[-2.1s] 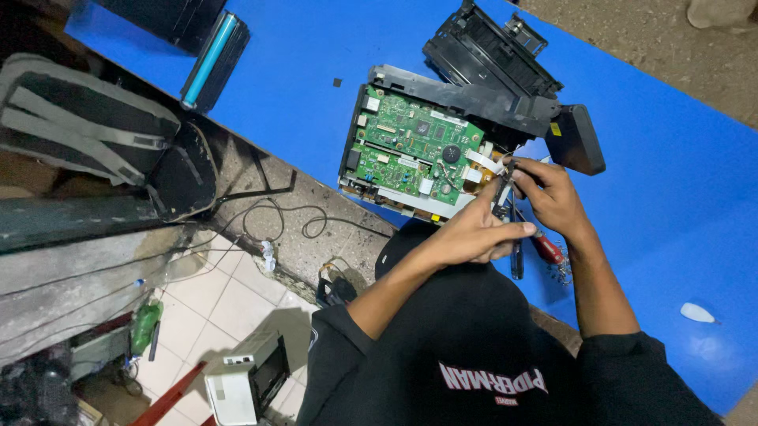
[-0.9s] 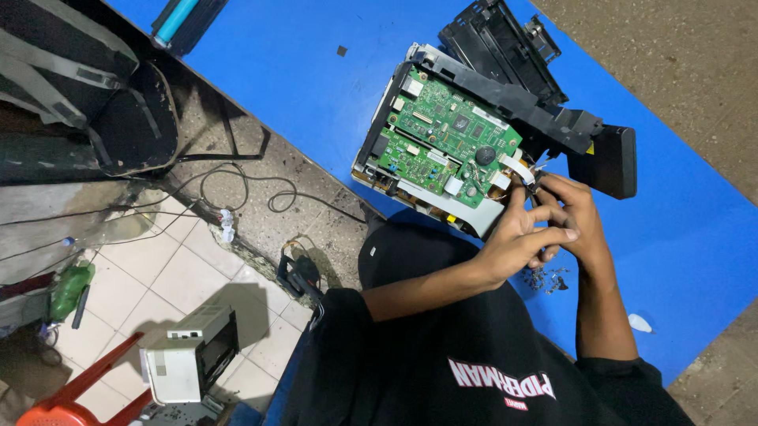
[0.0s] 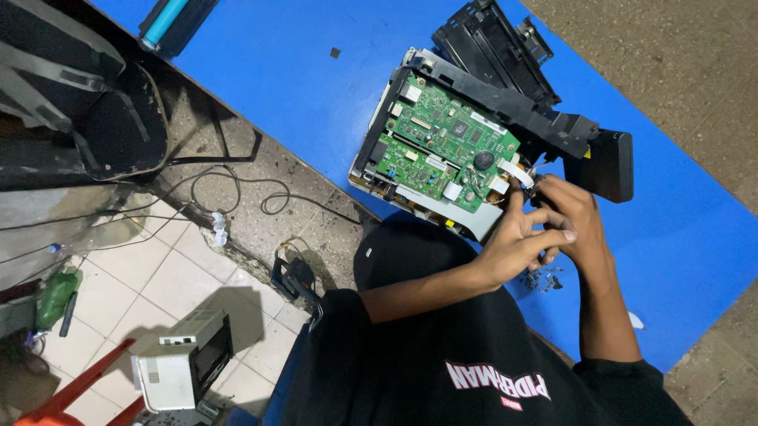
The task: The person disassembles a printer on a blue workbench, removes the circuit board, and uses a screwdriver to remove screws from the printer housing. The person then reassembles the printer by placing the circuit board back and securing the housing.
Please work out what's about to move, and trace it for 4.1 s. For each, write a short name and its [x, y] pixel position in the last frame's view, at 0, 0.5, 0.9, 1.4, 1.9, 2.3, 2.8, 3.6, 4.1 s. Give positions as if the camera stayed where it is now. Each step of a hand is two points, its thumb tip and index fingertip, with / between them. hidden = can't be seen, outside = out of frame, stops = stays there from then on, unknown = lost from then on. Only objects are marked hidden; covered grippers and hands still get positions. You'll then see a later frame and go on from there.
opened printer with green circuit board: [455, 142] [454, 142] [462, 142] [478, 159] [508, 147] [530, 167] [524, 178] [470, 173] [466, 157]
left hand: [564, 236]/[519, 176] [566, 235]/[531, 178] [526, 275]/[509, 192] [534, 262]/[497, 199] [541, 192]/[519, 191] [552, 204]/[538, 202] [524, 224]/[509, 220] [473, 244]/[469, 240] [496, 241]/[480, 231]
right hand: [538, 213]/[542, 187] [538, 213]/[537, 190] [552, 202]/[557, 189] [561, 227]/[567, 224] [580, 254]/[583, 249] [636, 257]/[647, 255] [599, 216]/[600, 211] [544, 224]/[541, 220] [536, 204]/[510, 190]

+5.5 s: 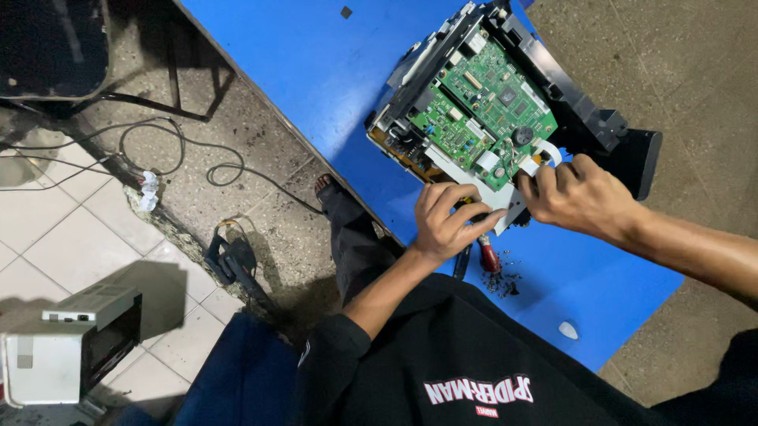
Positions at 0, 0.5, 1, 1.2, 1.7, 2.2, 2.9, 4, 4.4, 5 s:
right hand: [545, 178]/[545, 173] [531, 183]/[555, 186] [536, 181]/[548, 181] [539, 183]/[554, 189] [538, 182]/[552, 183] [540, 182]/[556, 188] [538, 181]/[554, 187] [541, 186]/[551, 183] [544, 187]/[550, 180] [558, 180]/[538, 165]

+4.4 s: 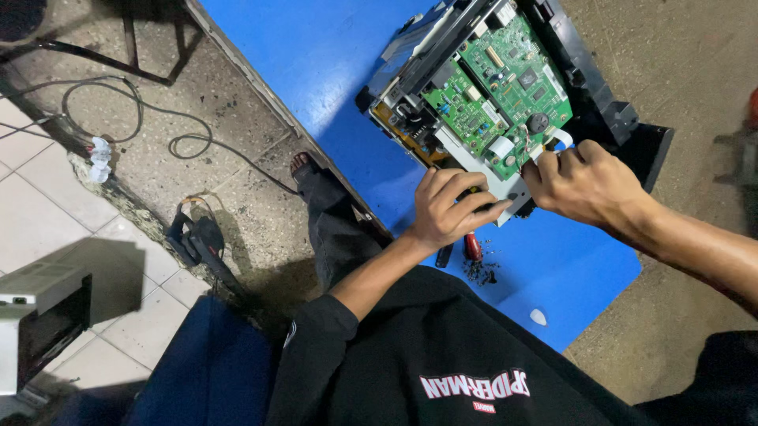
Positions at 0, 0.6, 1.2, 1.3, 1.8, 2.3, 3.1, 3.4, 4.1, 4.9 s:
opened printer with green circuit board: [500, 97] [504, 95] [503, 96] [503, 98] [511, 100] [526, 98] [533, 99] [541, 104] [554, 111] [547, 109]
left hand: [506, 202]/[490, 197] [511, 197]/[494, 194] [516, 196]/[509, 195] [522, 198]/[520, 185] [549, 183]/[544, 167] [553, 181]/[564, 153] [554, 164]/[550, 158] [558, 167]/[553, 159] [556, 171]/[552, 156] [552, 164]/[549, 154]
right hand: [548, 175]/[554, 168] [563, 168]/[544, 152] [565, 171]/[578, 154] [566, 173]/[574, 159] [546, 180]/[550, 161] [551, 151]/[552, 149] [559, 134]/[552, 119] [561, 138]/[555, 132] [564, 143]/[558, 137] [562, 140]/[556, 131]

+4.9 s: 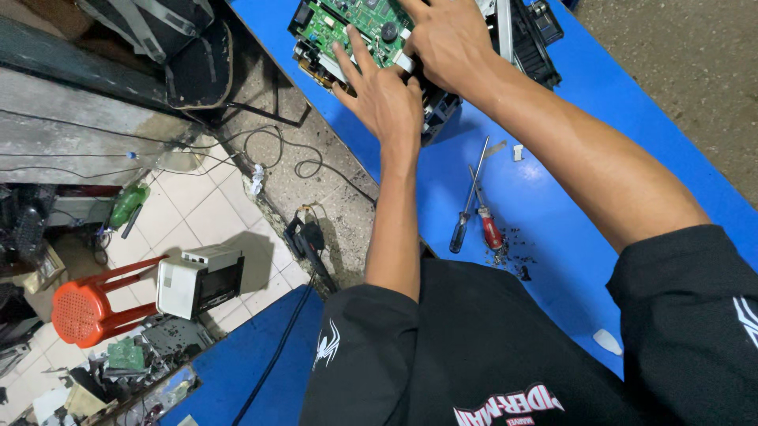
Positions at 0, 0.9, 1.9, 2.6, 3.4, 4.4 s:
opened printer with green circuit board: [373, 33] [372, 31] [365, 32] [358, 37] [355, 44] [350, 38]
left hand: [414, 84]/[406, 74] [391, 107]/[398, 76] [397, 99]/[400, 80] [407, 88]/[396, 75] [398, 91]/[398, 83] [393, 87]/[395, 83]

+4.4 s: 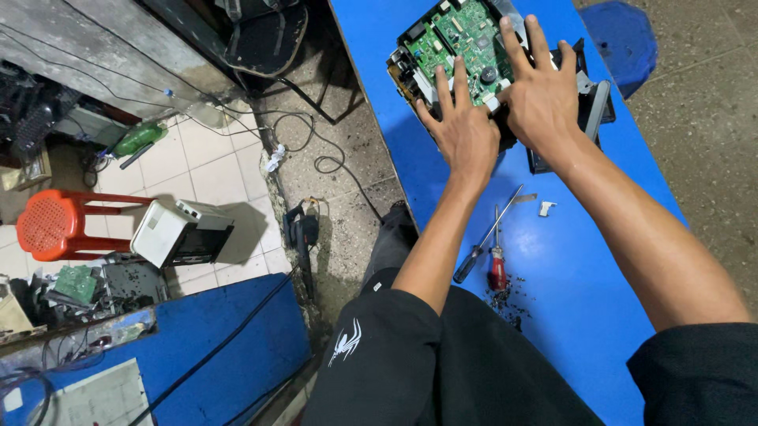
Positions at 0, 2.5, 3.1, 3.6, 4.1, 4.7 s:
opened printer with green circuit board: [464, 64] [483, 111] [476, 105] [470, 100] [493, 74] [506, 85]

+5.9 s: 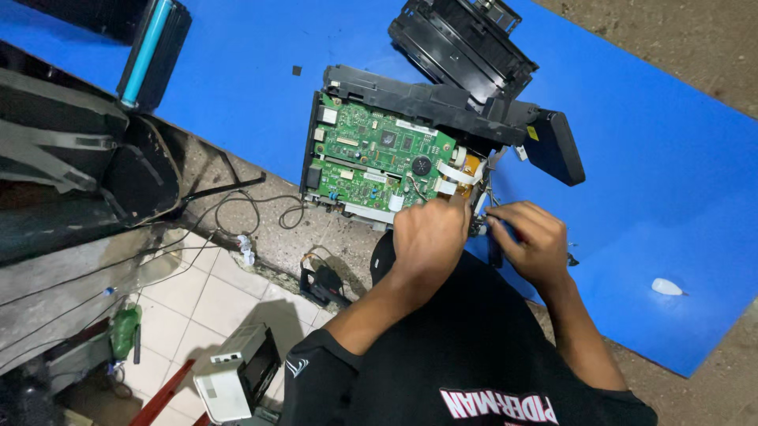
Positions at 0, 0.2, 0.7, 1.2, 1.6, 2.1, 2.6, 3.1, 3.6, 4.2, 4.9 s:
opened printer with green circuit board: [403, 148] [404, 142] [398, 136] [402, 141] [396, 147] [396, 149] [395, 148] [394, 150] [393, 150] [392, 152] [386, 152]
left hand: [466, 205]/[457, 212] [466, 196]/[464, 200] [461, 174]/[450, 180] [475, 194]/[464, 198] [455, 196]/[448, 212] [451, 197]/[447, 214] [450, 203]/[450, 213] [448, 201]/[447, 211] [455, 205]/[449, 211] [453, 214]/[446, 213] [441, 223]/[434, 204]
right hand: [489, 219]/[490, 212] [502, 218]/[501, 209] [529, 231]/[529, 225] [512, 221]/[515, 206] [506, 211]/[506, 196] [486, 205]/[481, 174] [487, 208]/[486, 191] [485, 208]/[484, 183] [472, 256]/[463, 189] [468, 248]/[463, 188] [463, 251]/[465, 203]

